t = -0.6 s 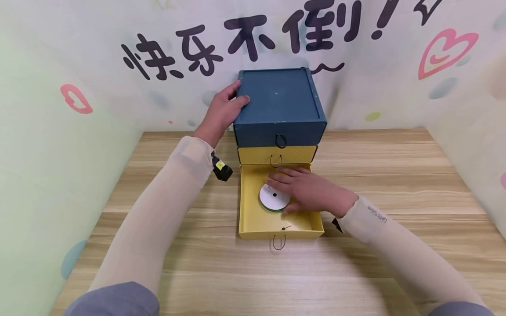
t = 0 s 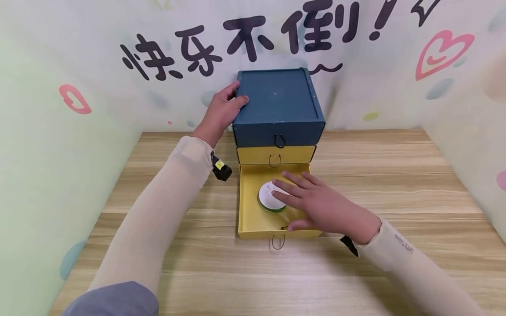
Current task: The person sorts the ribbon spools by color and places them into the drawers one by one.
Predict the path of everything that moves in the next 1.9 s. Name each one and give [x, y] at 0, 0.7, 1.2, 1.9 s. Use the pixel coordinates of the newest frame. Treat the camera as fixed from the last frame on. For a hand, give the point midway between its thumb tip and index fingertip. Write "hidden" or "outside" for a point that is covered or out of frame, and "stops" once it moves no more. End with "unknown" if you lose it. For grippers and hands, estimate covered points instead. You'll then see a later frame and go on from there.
green ribbon spool with white sides: [273, 197] [272, 187] [270, 170] hidden
yellow drawer with cord handle: [279, 207] [278, 201] [275, 186] [271, 175]
right hand: [279, 212] [282, 210] [280, 181] [276, 162]

